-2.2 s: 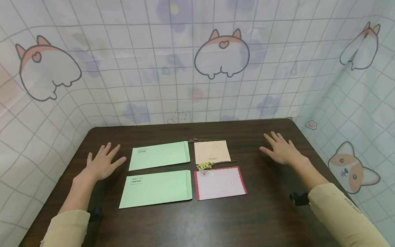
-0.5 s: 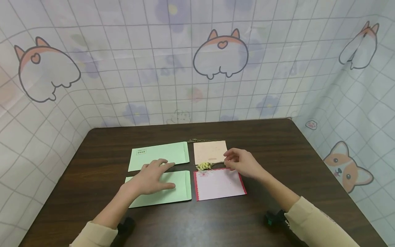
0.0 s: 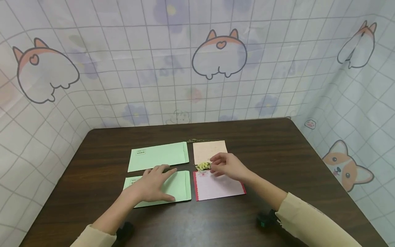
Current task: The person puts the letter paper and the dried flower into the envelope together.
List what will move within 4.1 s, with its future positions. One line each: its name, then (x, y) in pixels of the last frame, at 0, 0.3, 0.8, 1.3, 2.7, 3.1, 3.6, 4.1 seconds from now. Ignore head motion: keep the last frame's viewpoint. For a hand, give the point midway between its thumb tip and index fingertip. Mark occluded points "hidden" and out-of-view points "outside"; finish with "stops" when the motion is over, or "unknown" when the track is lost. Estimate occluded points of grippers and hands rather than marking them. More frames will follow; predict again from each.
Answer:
left hand: (177, 181) (175, 183) (174, 185) (175, 183) (170, 182) stops
right hand: (210, 163) (203, 167) (193, 175) (189, 178) (186, 178) (196, 173) (218, 170) (231, 164)

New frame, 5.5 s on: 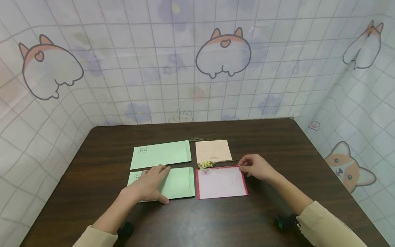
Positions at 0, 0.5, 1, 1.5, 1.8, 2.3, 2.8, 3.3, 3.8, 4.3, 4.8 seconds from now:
red-bordered pink letter paper: (222, 183) (223, 181) (220, 174) (215, 178) (215, 179) (210, 180) (204, 181) (197, 182) (193, 183) stops
right hand: (236, 166) (238, 163) (237, 159) (232, 162) (231, 163) (226, 162) (221, 165) (215, 166) (211, 168) (208, 168) (205, 168)

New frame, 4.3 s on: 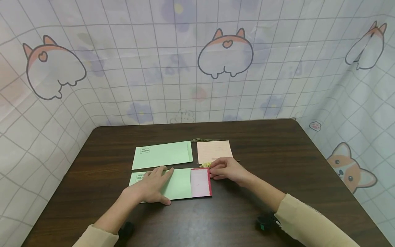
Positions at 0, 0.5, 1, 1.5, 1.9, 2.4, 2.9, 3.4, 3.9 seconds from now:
right hand: (210, 168) (206, 169) (202, 168) (198, 169) (195, 169) (194, 170) (203, 169) (219, 164) (231, 159)

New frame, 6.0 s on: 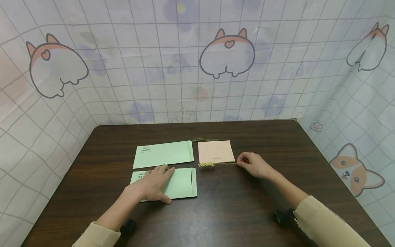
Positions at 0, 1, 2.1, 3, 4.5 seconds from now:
yellow dried flower sprig: (214, 164) (206, 175) (194, 178) stops
right hand: (236, 161) (226, 168) (214, 172) (211, 175) (197, 178)

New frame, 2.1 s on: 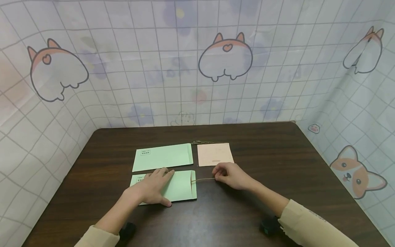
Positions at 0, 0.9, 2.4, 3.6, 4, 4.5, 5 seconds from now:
left hand: (174, 183) (174, 184) (176, 183) (179, 177) (174, 161) (172, 152) (172, 153)
right hand: (214, 175) (210, 177) (196, 181) (198, 179) (200, 170) (198, 154) (193, 149)

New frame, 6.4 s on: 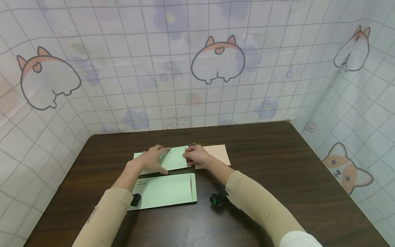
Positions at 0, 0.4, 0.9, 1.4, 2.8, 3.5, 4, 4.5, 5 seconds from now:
right hand: (184, 152) (185, 151) (186, 153) (185, 152) (214, 145) (224, 145) (223, 147) (224, 145) (224, 141)

